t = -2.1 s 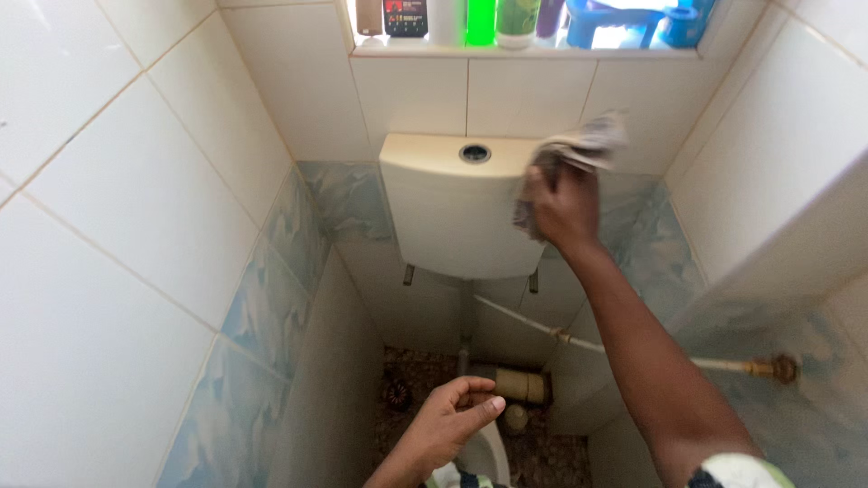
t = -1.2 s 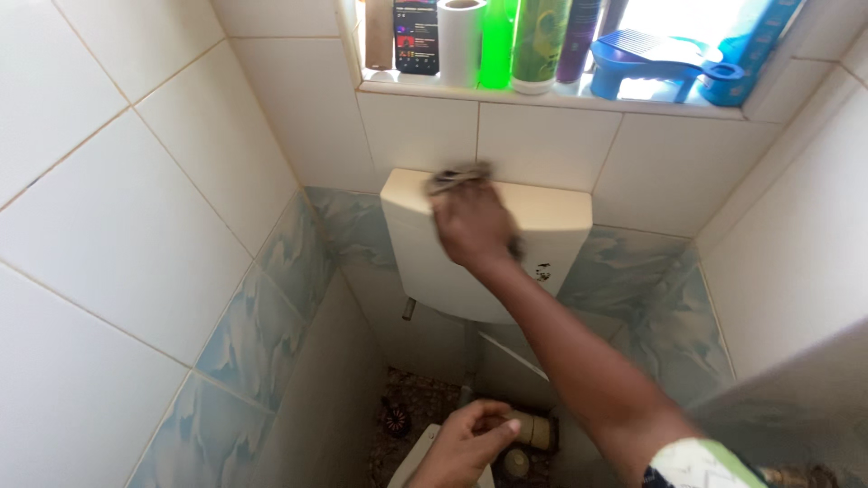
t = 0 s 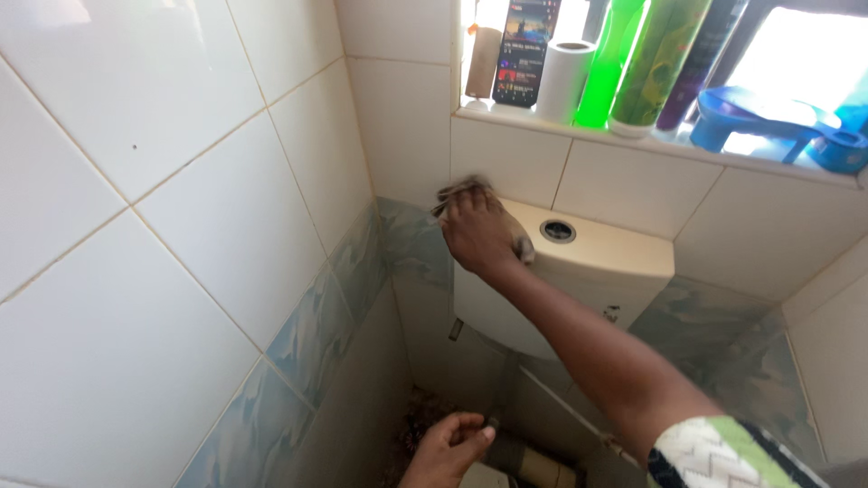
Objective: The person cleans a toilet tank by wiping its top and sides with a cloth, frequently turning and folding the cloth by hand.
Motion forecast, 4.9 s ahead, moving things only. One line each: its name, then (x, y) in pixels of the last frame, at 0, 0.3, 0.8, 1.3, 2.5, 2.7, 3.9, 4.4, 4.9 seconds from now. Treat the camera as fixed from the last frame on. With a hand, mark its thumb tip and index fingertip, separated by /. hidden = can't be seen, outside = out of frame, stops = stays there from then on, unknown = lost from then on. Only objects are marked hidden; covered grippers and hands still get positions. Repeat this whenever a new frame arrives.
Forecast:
beige cloth with purple pattern: (472, 201) (476, 219) (633, 240) (501, 208) (622, 245) (574, 246) (580, 242) (547, 234) (502, 197)
left hand: (488, 421)/(480, 425) (487, 436)/(480, 432) (452, 450)/(442, 449) (479, 440)/(468, 431) (475, 454)/(466, 450) (474, 455)/(465, 449) (454, 444)/(448, 438) (456, 444)/(447, 438) (435, 440)/(430, 437)
right hand: (444, 223)/(458, 195) (480, 244)/(472, 214) (643, 247)/(662, 232) (472, 212)/(484, 203) (578, 267)/(614, 243) (523, 263)/(550, 235) (574, 275)/(583, 245) (502, 259)/(524, 226) (440, 215)/(454, 216)

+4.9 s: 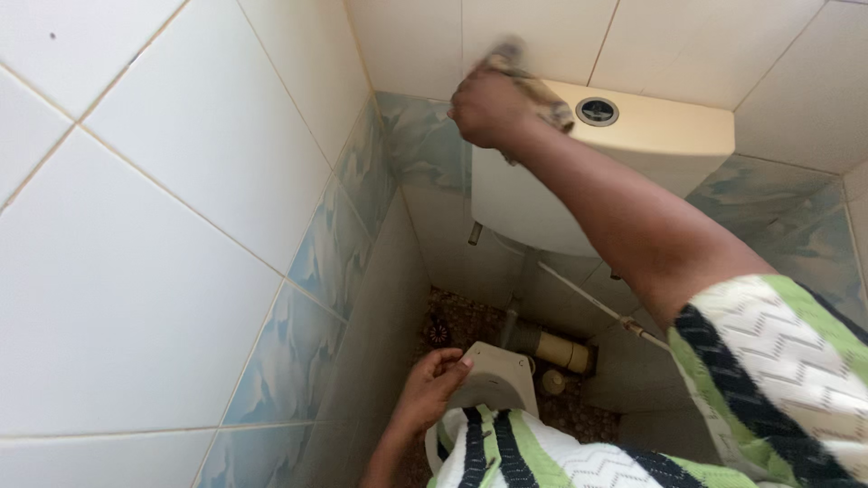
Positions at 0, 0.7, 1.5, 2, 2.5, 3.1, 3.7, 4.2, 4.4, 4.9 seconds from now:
beige cloth with purple pattern: (526, 87) (517, 207) (519, 229) (587, 189) (578, 165) (482, 190) (499, 189) (519, 230) (506, 237) (510, 242)
left hand: (467, 354)/(460, 351) (430, 378)/(421, 385) (490, 363)/(479, 359) (498, 329)/(484, 324) (579, 198)/(593, 204) (482, 175)/(485, 179) (521, 188)/(486, 176) (557, 248)/(529, 225) (547, 252)/(514, 232) (535, 248)/(511, 230)
right hand: (453, 116)/(469, 116) (502, 231)/(485, 214) (527, 254)/(513, 240) (564, 234)/(563, 200) (579, 223)/(567, 181) (648, 109)/(649, 101) (644, 112)/(642, 116) stops

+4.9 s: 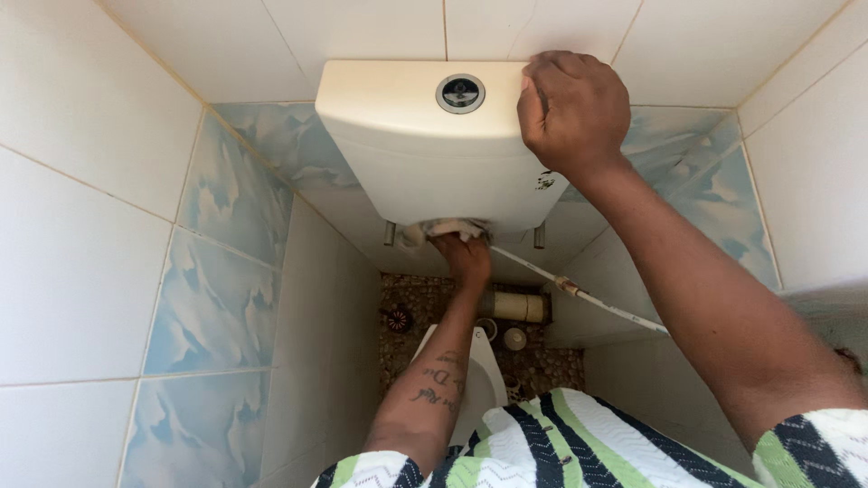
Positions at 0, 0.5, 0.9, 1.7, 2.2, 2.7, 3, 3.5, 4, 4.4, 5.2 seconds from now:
beige cloth with purple pattern: (442, 230) (478, 233) (448, 233) (420, 170) (377, 66) (476, 67) (591, 70) (605, 73) (402, 84) (427, 78) (530, 79)
left hand: (469, 233)/(441, 217) (488, 227)/(485, 226) (457, 222)/(467, 232) (496, 188)/(466, 164) (400, 70)/(386, 44) (531, 79)/(497, 45) (646, 102)/(622, 53) (647, 121)/(639, 71) (427, 94)/(412, 76) (470, 78)/(440, 55) (568, 118)/(548, 73)
right hand: (537, 83)/(533, 80) (538, 87)/(534, 80) (541, 86)/(535, 77) (545, 79)/(545, 66) (610, 56)/(625, 33) (617, 107)/(627, 73) (591, 134)/(613, 87) (592, 132)/(591, 105) (603, 141)/(620, 100) stops

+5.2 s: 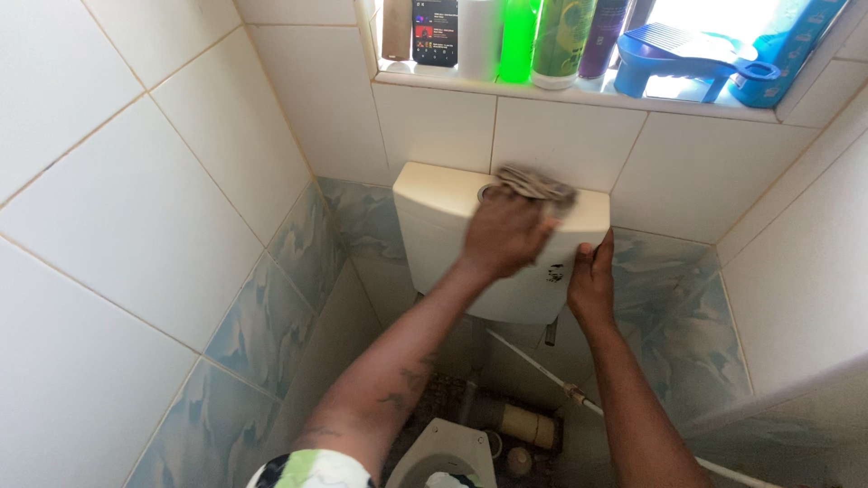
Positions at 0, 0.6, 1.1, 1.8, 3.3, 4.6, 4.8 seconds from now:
beige cloth with purple pattern: (532, 191) (412, 186) (402, 210) (401, 168) (454, 176) (519, 204) (444, 196)
left hand: (553, 220)/(545, 190) (412, 184)/(407, 172) (382, 193)/(406, 199) (425, 161)/(418, 165) (483, 189)/(469, 172) (526, 240)/(529, 210) (453, 225)/(451, 198)
right hand: (583, 242)/(598, 218) (546, 211)/(546, 208) (545, 211)/(547, 207) (545, 211)/(547, 206) (547, 214)/(553, 203) (558, 244)/(596, 221) (561, 248)/(595, 221)

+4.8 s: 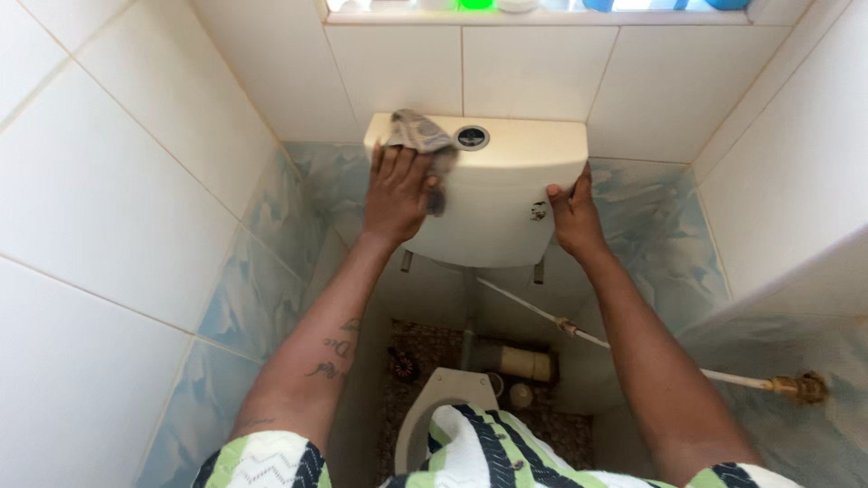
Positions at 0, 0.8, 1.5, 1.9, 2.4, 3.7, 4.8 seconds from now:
beige cloth with purple pattern: (423, 146) (552, 129) (580, 154) (502, 256) (459, 303) (459, 311) (435, 294)
left hand: (437, 175)/(431, 148) (590, 162)/(580, 127) (593, 191)/(599, 183) (469, 216)/(492, 211) (442, 311)/(438, 280) (407, 286)/(436, 281) (419, 289)/(430, 286)
right hand: (550, 187)/(582, 155) (553, 191)/(583, 152) (543, 208)/(548, 185) (545, 243)/(565, 224) (475, 293)/(462, 292) (499, 281)/(479, 273) (436, 315)/(434, 298)

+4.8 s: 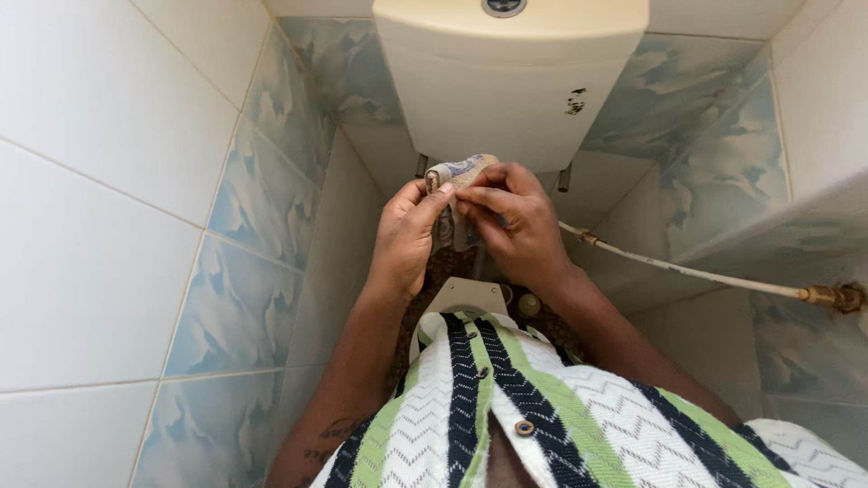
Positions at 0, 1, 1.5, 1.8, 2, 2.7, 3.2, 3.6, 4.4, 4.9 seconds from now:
beige cloth with purple pattern: (458, 190) (440, 203) (440, 208) (439, 208) (445, 214) (464, 234) (468, 239) (489, 243) outside outside
left hand: (440, 185)/(451, 184) (395, 185)/(420, 173) (405, 197)/(417, 179) (401, 198)/(400, 179) (416, 206)/(409, 181) (437, 230)/(429, 198) (460, 238)/(461, 226) (472, 228)/(479, 214) (493, 251)/(472, 236) (508, 263)/(488, 245)
right hand: (461, 212)/(458, 193) (484, 207)/(480, 203) (491, 203)/(488, 194) (488, 229)/(481, 218) (485, 238)/(482, 234) (493, 206)/(489, 201) (509, 217)/(511, 192) (528, 234)/(484, 233) (583, 8)/outside (545, 1)/outside

